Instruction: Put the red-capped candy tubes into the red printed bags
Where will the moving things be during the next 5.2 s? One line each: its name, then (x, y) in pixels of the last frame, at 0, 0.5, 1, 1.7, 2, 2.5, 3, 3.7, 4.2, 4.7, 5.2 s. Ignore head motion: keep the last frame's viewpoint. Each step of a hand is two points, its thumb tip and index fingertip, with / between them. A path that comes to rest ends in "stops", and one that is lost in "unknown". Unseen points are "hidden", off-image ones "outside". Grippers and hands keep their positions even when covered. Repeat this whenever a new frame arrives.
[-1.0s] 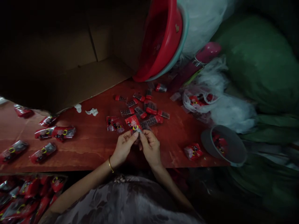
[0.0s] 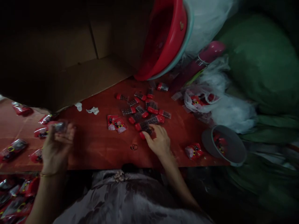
red printed bag: (57, 126) (43, 132) stops
red printed bag: (121, 126) (121, 126) (121, 123) (119, 127) (117, 127) (119, 129) (123, 132) (125, 126) (123, 123) (111, 125) (112, 126)
red-capped candy tube: (146, 133) (138, 131) (141, 130) (141, 130) (141, 131) (140, 134) (133, 143) (132, 134) (128, 129) (116, 129) (117, 131)
left hand: (53, 129)/(64, 125) (123, 127)/(123, 121) (118, 127)/(122, 120) (119, 129)/(119, 128) (117, 124)/(114, 128) (118, 125)/(118, 126) (124, 128)/(123, 130) (132, 132)/(128, 130) (132, 129)/(132, 129) (117, 127)/(118, 130) (117, 129)/(120, 132)
right hand: (143, 133)/(147, 126) (137, 132)/(139, 127) (124, 127)/(125, 122) (126, 133)/(124, 137) (143, 133)/(145, 125) (145, 136)/(140, 132) (138, 140)/(133, 140) (139, 133)/(134, 133) (134, 127)/(132, 128) (121, 133)/(122, 131) (123, 137)/(121, 131)

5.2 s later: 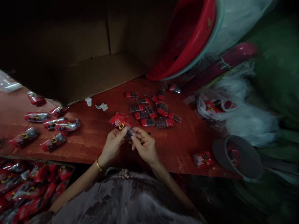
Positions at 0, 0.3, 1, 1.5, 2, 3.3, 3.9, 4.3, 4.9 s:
red printed bag: (121, 124) (123, 126) (39, 121) stops
red printed bag: hidden hidden (128, 124) (128, 124) (128, 124) (127, 125) (131, 125) (132, 129) (132, 128)
red-capped candy tube: (148, 123) (148, 123) (144, 125) (146, 125) (148, 125) (147, 124) (145, 140) (144, 138) (144, 134)
left hand: (128, 128)/(129, 131) (132, 130)/(131, 133) (85, 117)/(90, 113) (128, 125)/(129, 123) (128, 125)/(129, 123) (128, 123)/(125, 126) (132, 124)/(129, 128) (133, 126)/(131, 130) (140, 133)/(136, 130)
right hand: (131, 137)/(130, 130) (131, 137)/(133, 132) (142, 129)/(143, 123) (141, 132)/(140, 127) (141, 133)/(139, 131) (147, 126)/(148, 119) (146, 142)/(146, 137) (143, 140)/(144, 136) (143, 135)/(145, 132)

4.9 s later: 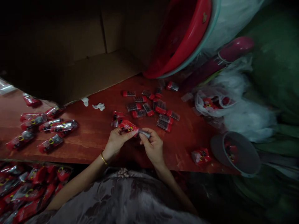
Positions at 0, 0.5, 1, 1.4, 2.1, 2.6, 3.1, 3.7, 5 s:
red printed bag: (129, 127) (128, 124) (127, 124) (125, 129) (31, 145) stops
red-capped candy tube: (141, 133) (138, 130) (134, 132) (128, 133) hidden hidden hidden hidden hidden
red printed bag: hidden hidden hidden hidden (124, 123) (125, 122) (130, 122) (127, 125) (131, 124)
red-capped candy tube: hidden hidden hidden hidden (152, 121) (150, 122) (150, 123) (150, 123) (142, 137)
left hand: (137, 132)/(133, 129) (136, 128)/(135, 129) (136, 126)/(134, 129) (135, 136)/(133, 139) (122, 126)/(121, 118) (126, 125)/(126, 119) (127, 123)/(128, 118) (130, 128)/(129, 127) (135, 127)/(132, 126)
right hand: (141, 134)/(142, 131) (137, 133)/(140, 131) (137, 138)/(136, 132) (128, 137)/(135, 140) (142, 128)/(141, 124) (137, 131)/(136, 128) (134, 128)/(134, 120) (134, 129)/(131, 132) (142, 138)/(140, 138)

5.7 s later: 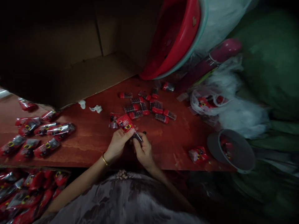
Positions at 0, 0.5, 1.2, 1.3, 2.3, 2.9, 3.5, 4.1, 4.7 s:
red printed bag: (126, 123) (122, 124) (64, 123) (54, 118) stops
red-capped candy tube: (135, 134) (129, 132) (66, 123) hidden hidden hidden hidden hidden hidden
red printed bag: hidden hidden (123, 124) (123, 124) (125, 123) (133, 122) (128, 122) (122, 125) (128, 127)
red-capped candy tube: hidden hidden (134, 116) (136, 122) (141, 123) (141, 123) (141, 123) (142, 124) (138, 142)
left hand: (135, 130)/(135, 129) (131, 127)/(132, 127) (72, 120)/(82, 119) (84, 117)/(92, 118) (126, 125)/(122, 112) (124, 120)/(118, 108) (129, 122)/(129, 120) (121, 121)/(120, 122) (128, 122)/(127, 125)
right hand: (135, 139)/(134, 137) (133, 138)/(132, 137) (133, 123)/(136, 113) (136, 125)/(139, 118) (129, 124)/(129, 130) (136, 120)/(135, 125) (133, 122)/(129, 128) (141, 127)/(143, 121) (143, 139)/(140, 147)

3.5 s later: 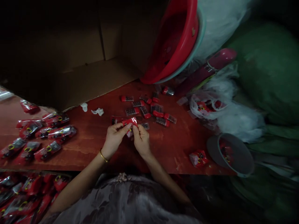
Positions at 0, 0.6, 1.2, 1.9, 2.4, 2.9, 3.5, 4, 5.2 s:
red printed bag: (130, 126) (125, 128) (131, 130) (132, 130) (130, 128) (125, 131) (121, 130) (47, 131) (47, 131)
red-capped candy tube: (143, 126) (143, 127) (141, 146) (137, 143) (137, 137) (132, 137) (126, 133) hidden hidden
left hand: (131, 125)/(131, 124) (124, 124)/(122, 125) (131, 126)/(129, 128) (133, 130)/(132, 126) (137, 136)/(133, 129) (136, 132)/(134, 131) (132, 133)/(131, 130) (84, 118)/(93, 118) (132, 129)/(130, 129)
right hand: (136, 126)/(131, 131) (143, 130)/(145, 124) (145, 143)/(143, 150) (142, 139)/(140, 148) (143, 139)/(138, 143) (139, 136)/(136, 144) (129, 137)/(132, 138) (147, 126)/(149, 120) (133, 130)/(130, 133)

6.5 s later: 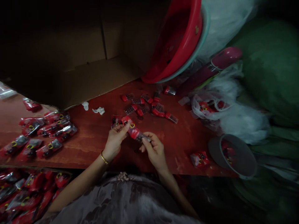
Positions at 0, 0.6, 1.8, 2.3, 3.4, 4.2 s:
red printed bag: (129, 125) (127, 124) (77, 113) stops
red-capped candy tube: (140, 136) (135, 132) hidden hidden hidden hidden
red printed bag: hidden hidden (125, 125) (128, 123) (130, 125) (131, 127)
red-capped candy tube: hidden hidden (144, 122) (146, 124) (148, 127) (143, 142)
left hand: (131, 124)/(129, 126) (134, 126)/(134, 128) (117, 123)/(116, 118) (127, 124)/(129, 119) (130, 122)/(127, 126) (133, 128)/(131, 128)
right hand: (143, 138)/(143, 137) (138, 135)/(138, 135) (139, 125)/(141, 118) (133, 130)/(133, 123) (155, 128)/(147, 119) (144, 144)/(140, 144)

